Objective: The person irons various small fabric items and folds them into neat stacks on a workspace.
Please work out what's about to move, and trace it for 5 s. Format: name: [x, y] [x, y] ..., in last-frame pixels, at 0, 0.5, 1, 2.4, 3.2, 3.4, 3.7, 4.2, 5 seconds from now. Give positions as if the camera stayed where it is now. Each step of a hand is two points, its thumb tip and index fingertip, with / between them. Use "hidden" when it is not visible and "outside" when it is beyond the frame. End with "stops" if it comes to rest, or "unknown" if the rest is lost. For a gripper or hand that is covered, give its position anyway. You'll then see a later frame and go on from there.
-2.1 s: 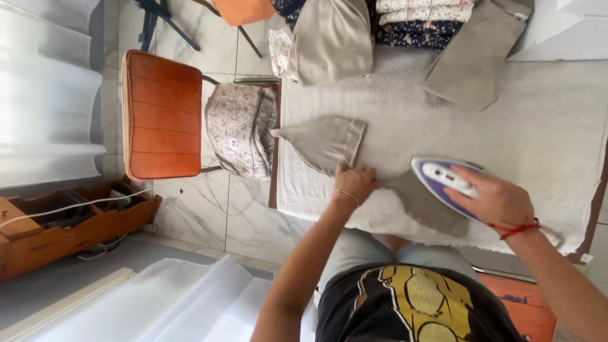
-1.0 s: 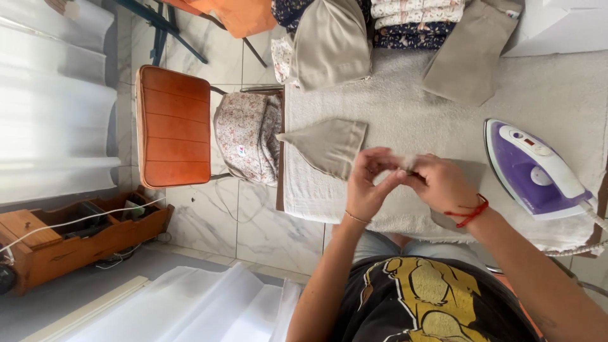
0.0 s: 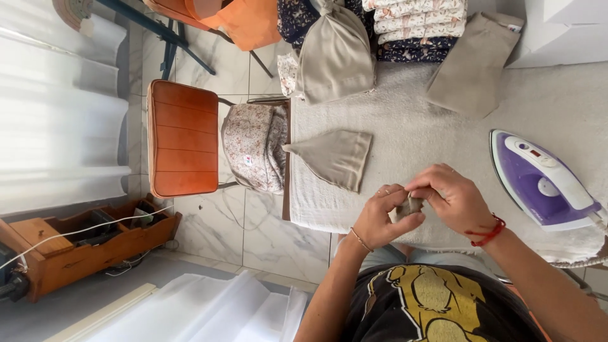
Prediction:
purple and white steam iron: [541, 181] [541, 181] [541, 181] [541, 181] [512, 158] [530, 178] [503, 185] [419, 189] [493, 187]
beige knot-top baby hat: [409, 203] [390, 192] [397, 183] [390, 143] [340, 36] stops
beige knot-top baby hat: [337, 158] [337, 158] [337, 158] [337, 158] [339, 156] [344, 157] [402, 185] [402, 180] [396, 186]
left hand: [423, 215]/[406, 215] [401, 191]/[394, 183] [402, 187]/[401, 183] [368, 165]/[355, 168] [364, 184]/[355, 181] [374, 183]/[363, 180] [400, 213]/[405, 209] [331, 194]/[327, 198] [313, 201]/[308, 199]
right hand: [412, 188]/[407, 190] [401, 195]/[401, 184] [408, 186]/[411, 184] [432, 67]/[434, 70] [481, 162]/[484, 150] [510, 170]/[521, 153] [496, 193]/[510, 167] [416, 205]/[403, 184] [483, 182]/[501, 162]

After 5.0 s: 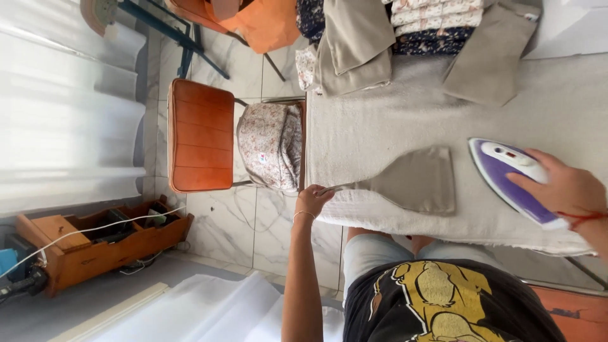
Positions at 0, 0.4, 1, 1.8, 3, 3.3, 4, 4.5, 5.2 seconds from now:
purple and white steam iron: [518, 181] hidden hidden [591, 167] stops
beige knot-top baby hat: [416, 181] [420, 182] [445, 175] [451, 177] [447, 185] [447, 179] [418, 167] [383, 163] [365, 42]
left hand: [332, 193]/[326, 192] [358, 177]/[349, 179] [479, 203]/[473, 193] [463, 177]/[449, 158] [456, 189]/[448, 161] [456, 172]/[449, 166] [449, 183]/[451, 179] [378, 157]/[373, 160] [293, 98]/[296, 89]

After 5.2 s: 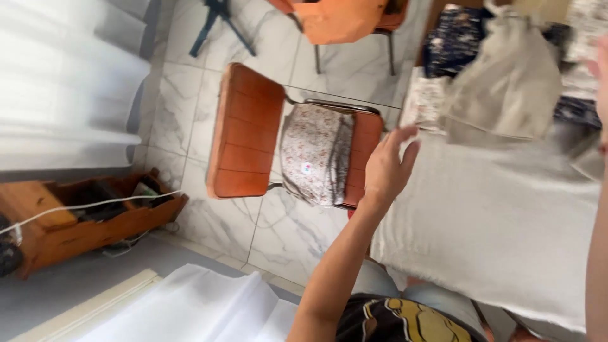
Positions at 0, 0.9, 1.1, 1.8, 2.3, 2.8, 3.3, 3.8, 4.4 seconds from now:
floral baby blanket with beige trim: [315, 154] [308, 140] [318, 151] [521, 237] [516, 235] [510, 247] [502, 245] [500, 244] [494, 242]
left hand: [415, 143]/[417, 132] [299, 166]/[297, 171] [306, 182]/[297, 191] [469, 232]/[459, 240] [425, 216]/[407, 202] [419, 268]/[427, 250] [418, 243]/[412, 241] [406, 244]/[413, 248] [402, 247]/[414, 243]
right hand: [599, 44]/[606, 31] [349, 214]/[349, 199] [337, 226]/[367, 161] [597, 273]/[593, 273] [578, 274]/[594, 277] [574, 294]/[600, 270] [555, 269]/[544, 268] [528, 300]/[532, 280] [530, 292]/[532, 273]

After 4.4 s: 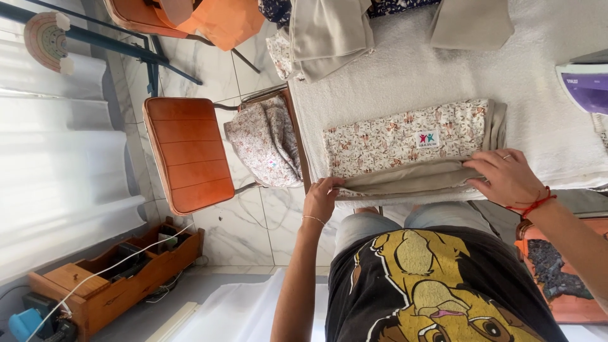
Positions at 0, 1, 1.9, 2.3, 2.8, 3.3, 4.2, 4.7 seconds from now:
green thread snips: hidden hidden hidden [466, 56] [462, 164] [464, 171] [497, 167] [485, 190]
left hand: [335, 191]/[342, 183] [374, 177]/[378, 176] [373, 170]/[380, 171] [436, 157]/[430, 158] [429, 151]/[413, 162] [431, 148]/[431, 158] [412, 136]/[411, 134] [440, 176]/[447, 178]
right hand: [470, 183]/[466, 164] [462, 124]/[473, 118] [444, 38]/[486, 21] [462, 74]/[469, 61] [473, 172]/[459, 157] [452, 174]/[471, 175] [492, 171]/[498, 180] [472, 191]/[481, 195]

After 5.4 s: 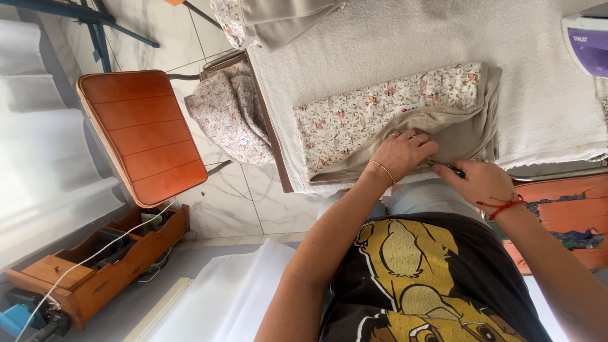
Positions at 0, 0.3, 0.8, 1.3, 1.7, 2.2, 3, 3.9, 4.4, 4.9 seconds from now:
floral baby blanket with beige trim: [397, 123] [397, 124] [399, 124] [405, 127] [399, 127] [400, 127] [393, 133] [392, 130] [392, 140] [412, 111]
green thread snips: [450, 168] [452, 172] [506, 147] [548, 110] [547, 116] stops
left hand: [420, 154]/[427, 152] [420, 153]/[426, 153] [359, 137]/[367, 127] [403, 91]/[392, 104] [399, 90]/[403, 91] [396, 80]/[403, 76] [341, 168]/[349, 164] [306, 147]/[295, 144] [273, 138]/[264, 139] [272, 236]/[268, 233]
right hand: [434, 168]/[455, 189] [434, 171]/[455, 190] [484, 143]/[492, 160] [545, 119]/[563, 114] [477, 129]/[499, 125] [476, 141]/[494, 137] [459, 142]/[462, 143] [452, 176]/[454, 136] [521, 95]/[528, 81] [575, 187]/[540, 165]

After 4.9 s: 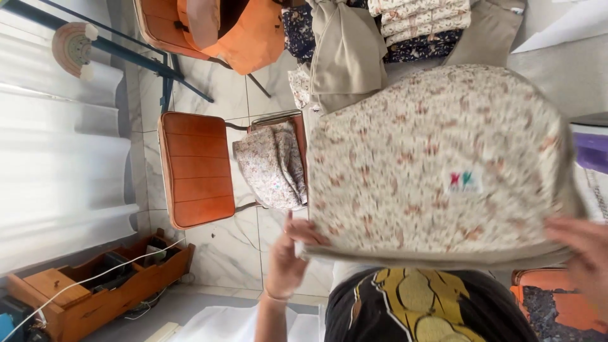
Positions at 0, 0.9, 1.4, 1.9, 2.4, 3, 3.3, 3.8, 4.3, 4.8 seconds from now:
purple and white steam iron: [591, 147] [591, 147] [591, 147] [591, 147] [591, 147] [591, 147] [591, 147] [591, 147] [563, 158] [426, 197]
floral baby blanket with beige trim: [442, 166] [413, 172] [414, 172] [422, 181] [429, 181] [416, 180] [414, 174] [414, 178] [417, 173] [418, 178]
left hand: [322, 247]/[321, 241] [344, 216]/[335, 216] [354, 233]/[342, 238] [346, 221]/[354, 216] [344, 227]/[344, 225] [342, 244]/[334, 249] [349, 238]/[336, 248] [346, 250]/[338, 257] [346, 251]/[341, 250] [342, 254]/[341, 254]
right hand: [582, 254]/[548, 229] [478, 210]/[492, 212] [488, 220]/[497, 226] [512, 209]/[510, 204] [511, 218]/[527, 214] [484, 243]/[494, 245] [467, 236]/[488, 243] [564, 204]/[577, 216] [549, 211]/[567, 209] [422, 190]/[437, 192]

